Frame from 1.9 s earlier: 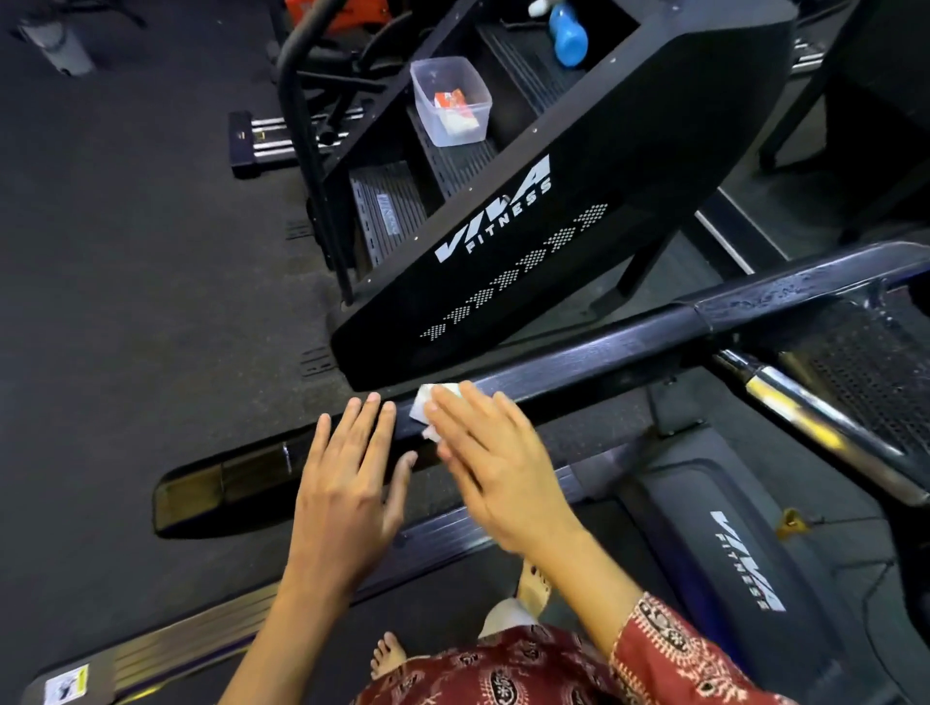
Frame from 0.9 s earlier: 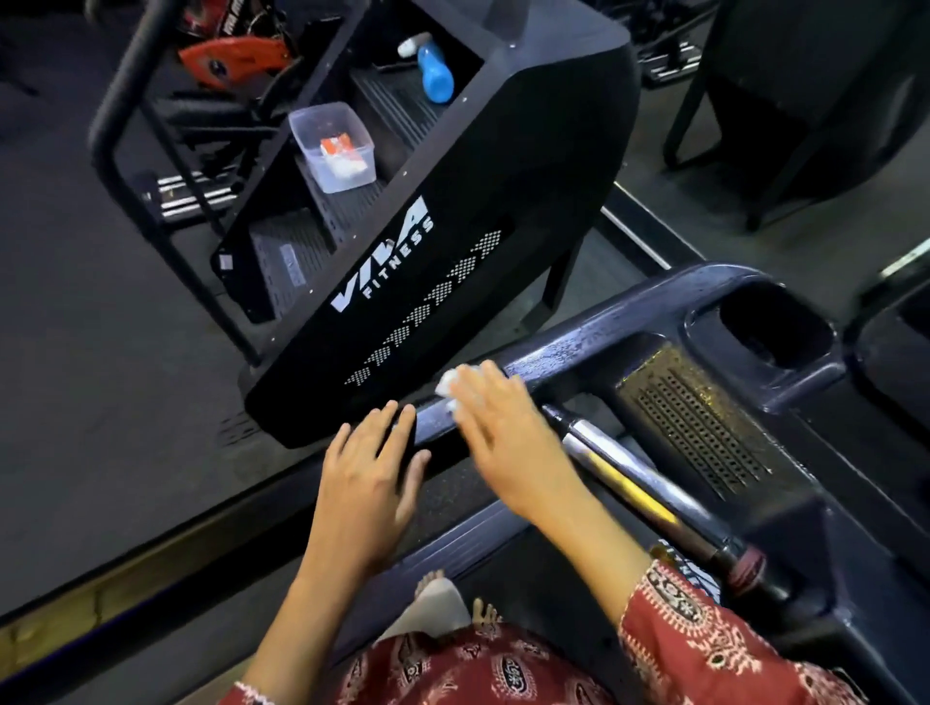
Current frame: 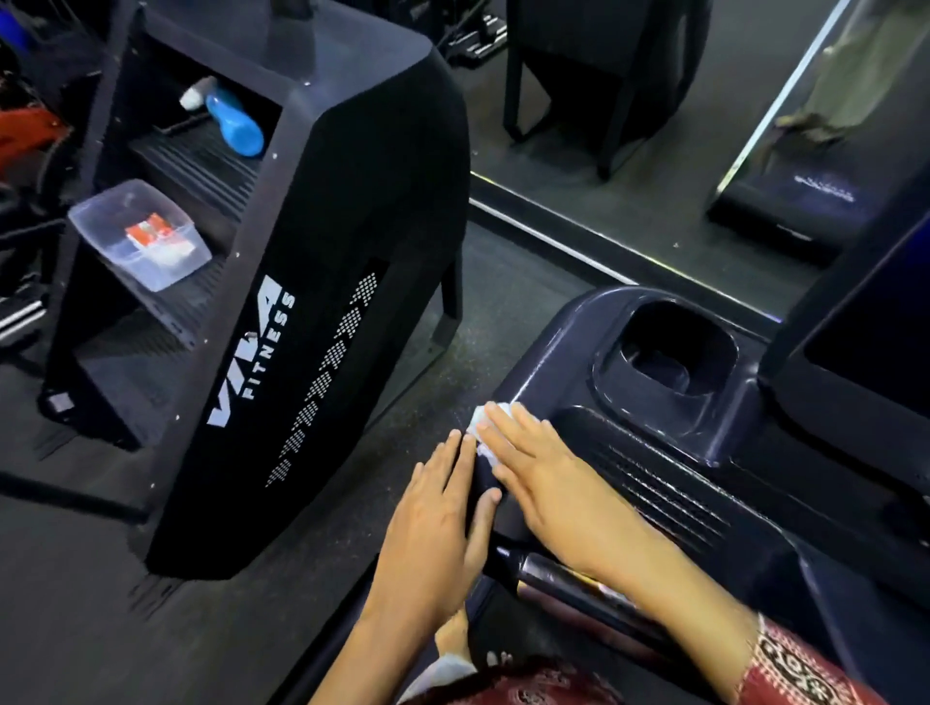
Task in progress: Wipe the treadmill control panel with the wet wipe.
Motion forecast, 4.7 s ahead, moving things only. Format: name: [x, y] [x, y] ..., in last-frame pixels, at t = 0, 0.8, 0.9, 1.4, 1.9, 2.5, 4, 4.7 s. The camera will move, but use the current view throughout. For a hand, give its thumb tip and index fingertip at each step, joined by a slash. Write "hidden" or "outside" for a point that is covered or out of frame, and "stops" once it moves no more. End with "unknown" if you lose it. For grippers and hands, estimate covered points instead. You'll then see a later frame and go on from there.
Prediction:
white wet wipe: [487, 427] [542, 354] [566, 309] [631, 361] [612, 384] [602, 408] [533, 396] [394, 595]
left hand: [499, 488]/[473, 429] [548, 400]/[532, 342] [551, 397]/[535, 338] [565, 424]/[568, 381] [562, 427]/[565, 387] [549, 426]/[544, 381] [474, 493]/[463, 437] outside
right hand: [502, 455]/[481, 418] [559, 372]/[546, 336] [581, 328]/[570, 298] [628, 390]/[629, 352] [633, 428]/[607, 387] [638, 462]/[600, 417] [533, 417]/[522, 387] [417, 626]/[389, 569]

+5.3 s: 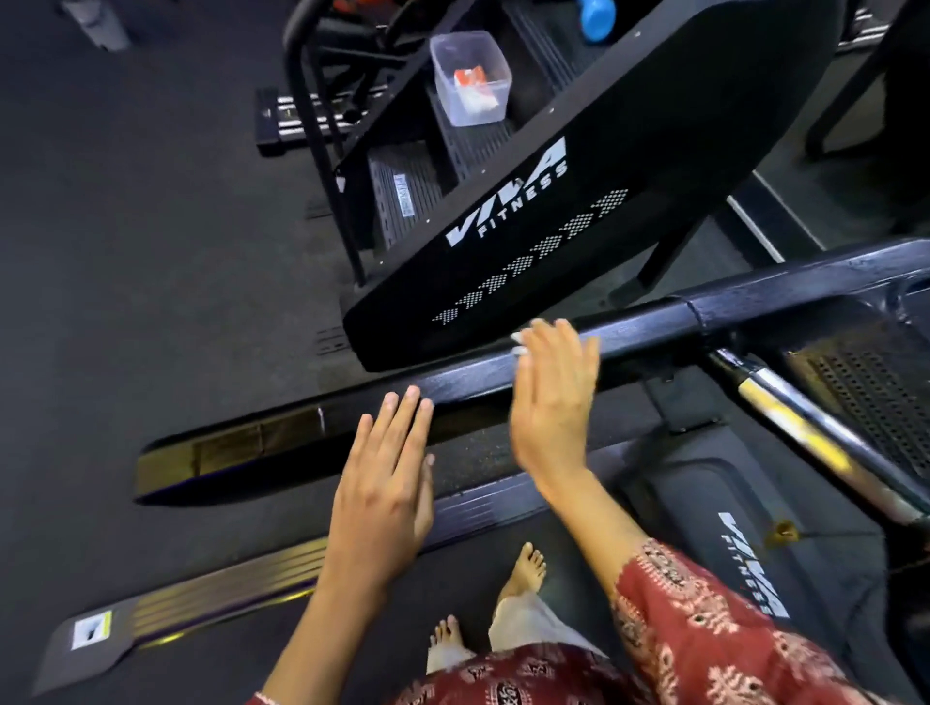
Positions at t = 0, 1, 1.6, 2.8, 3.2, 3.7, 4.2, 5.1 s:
white wet wipe: [522, 342] [494, 386] [654, 353] [552, 389] [449, 417] [439, 422] [393, 422] [245, 489]
left hand: [418, 453]/[416, 397] [454, 448]/[449, 398] [528, 389]/[504, 376] [457, 427]/[433, 420] [395, 448]/[357, 445] [345, 468]/[289, 469] [276, 491]/[200, 497] [250, 501]/[179, 499]
right hand: [533, 354]/[531, 333] [500, 412]/[493, 388] [625, 369]/[661, 343] [547, 407]/[565, 381] [464, 422]/[467, 414] [451, 430]/[458, 411] [403, 432]/[409, 415] [289, 486]/[238, 490]

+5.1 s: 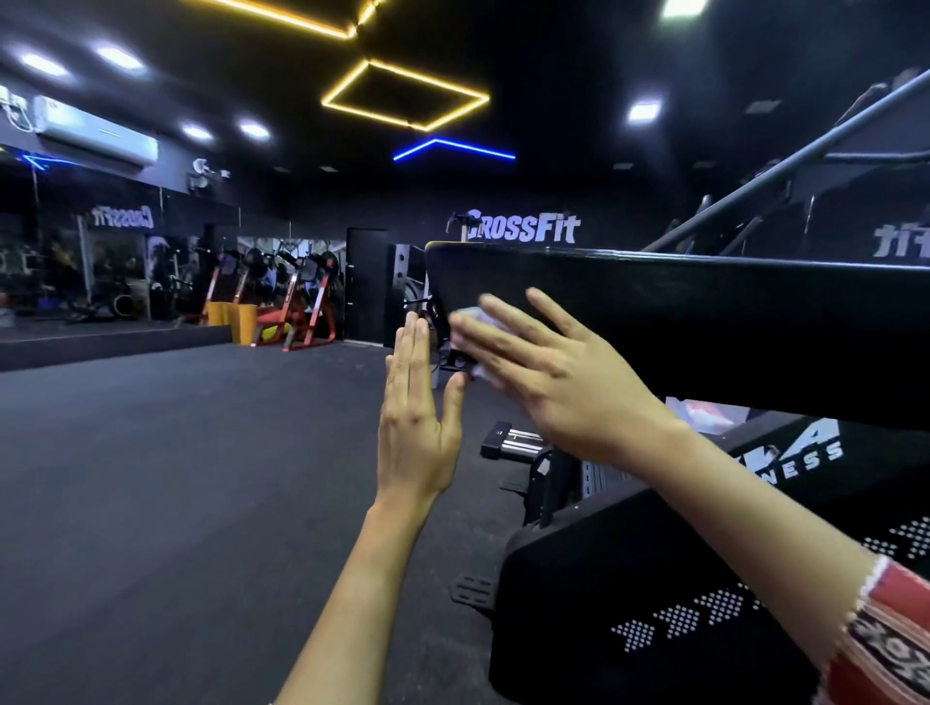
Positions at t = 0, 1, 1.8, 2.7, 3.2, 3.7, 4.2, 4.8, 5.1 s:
white wet wipe: [480, 331] [678, 348] [899, 323] outside outside outside outside outside hidden
left hand: [460, 371]/[418, 319] [595, 393]/[573, 334] [770, 391]/[754, 322] outside/[929, 293] outside [870, 377]/[871, 301] outside/[920, 269] outside outside
right hand: [507, 376]/[473, 329] [712, 386]/[683, 336] outside outside outside outside outside outside unknown

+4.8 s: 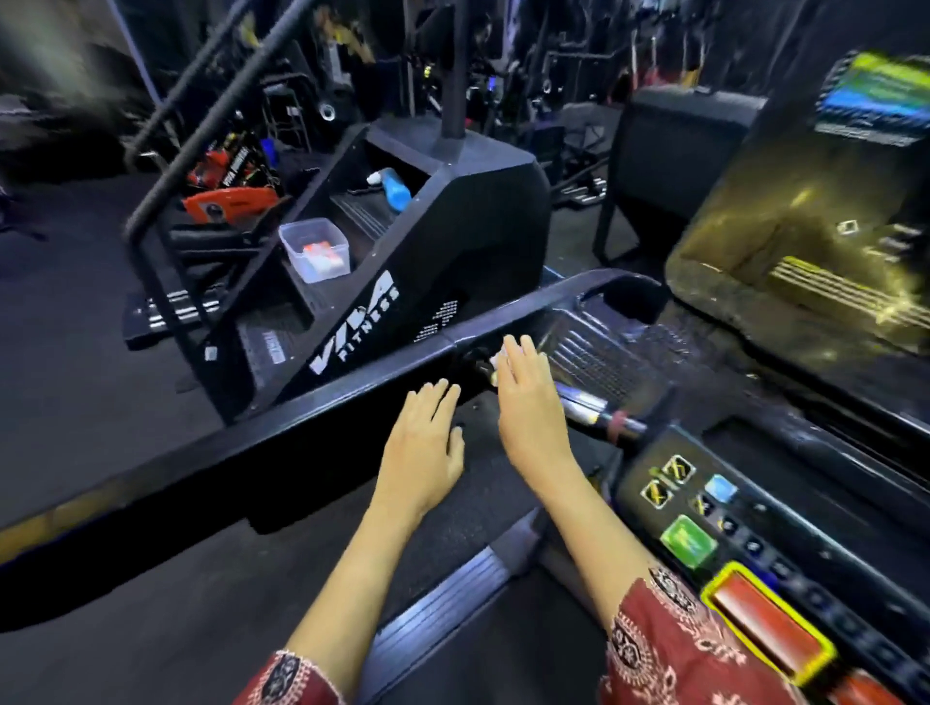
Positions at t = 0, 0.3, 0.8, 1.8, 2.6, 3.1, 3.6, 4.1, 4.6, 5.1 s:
white wet wipe: [498, 365] [590, 402] [624, 427] [645, 463] [724, 515] [857, 558] outside outside [805, 628] [681, 569]
left hand: [454, 430]/[451, 391] [538, 421]/[535, 384] [601, 450]/[610, 410] [621, 477]/[645, 431] [688, 528]/[724, 469] [730, 550]/[751, 481] [763, 577]/[788, 509] [761, 575]/[785, 510] [746, 576]/[777, 513] [642, 528]/[680, 482]
right hand: [525, 401]/[517, 377] [595, 424]/[599, 414] [653, 468]/[655, 426] [647, 522]/[680, 467] [732, 566]/[777, 527] [867, 604]/[908, 562] outside outside [765, 678]/[830, 643] [700, 638]/[702, 570]

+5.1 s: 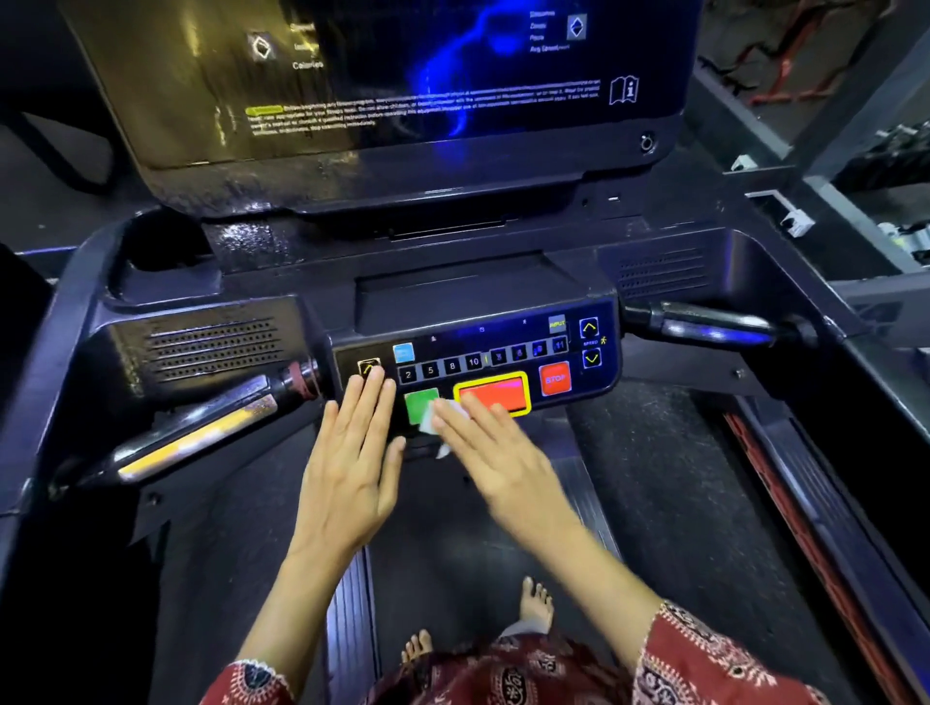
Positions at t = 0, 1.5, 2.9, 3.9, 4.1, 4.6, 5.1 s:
white wet wipe: [436, 423] [393, 348] [576, 314] [386, 316] [369, 315] [508, 274] [526, 273]
left hand: [393, 431]/[379, 375] [338, 419]/[305, 366] [498, 379]/[478, 325] [346, 297]/[340, 270] [345, 296]/[351, 268] [387, 284]/[377, 254] [491, 283]/[474, 251]
right hand: [481, 445]/[445, 408] [374, 399]/[365, 333] [585, 351]/[595, 296] [388, 314]/[356, 306] [376, 307]/[346, 289] [516, 277]/[506, 276] [535, 270]/[520, 254]

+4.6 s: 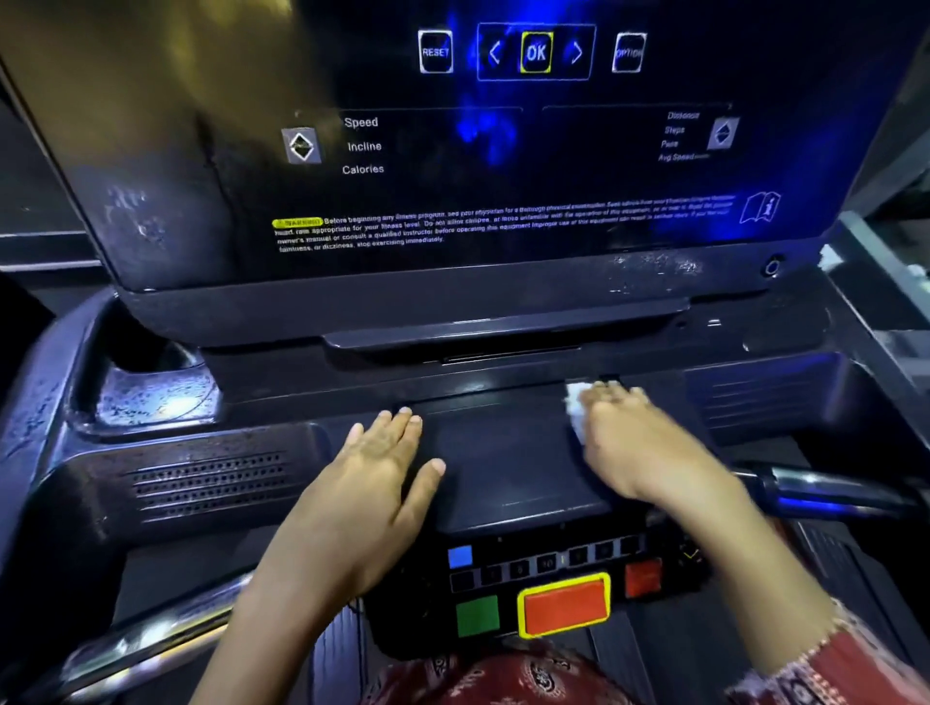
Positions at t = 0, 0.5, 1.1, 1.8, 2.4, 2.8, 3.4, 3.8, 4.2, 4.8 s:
white wet wipe: [578, 407] [605, 415] [663, 407] [636, 392] [671, 466] [586, 470] [518, 427] [426, 451] [420, 454] [342, 492]
left hand: [439, 443]/[422, 383] [572, 449]/[543, 384] [640, 444]/[609, 379] [651, 440]/[612, 380] [669, 457]/[605, 387] [591, 471]/[529, 395] [453, 475]/[415, 425] [362, 514]/[357, 417] [346, 547]/[347, 439] [353, 556]/[355, 453]
right hand: [592, 420]/[573, 402] [621, 420]/[595, 383] [673, 431]/[663, 386] [642, 411]/[631, 368] [691, 477]/[631, 442] [605, 456]/[566, 410] [529, 436]/[515, 388] [430, 448]/[410, 404] [418, 452]/[397, 412] [349, 515]/[341, 466]

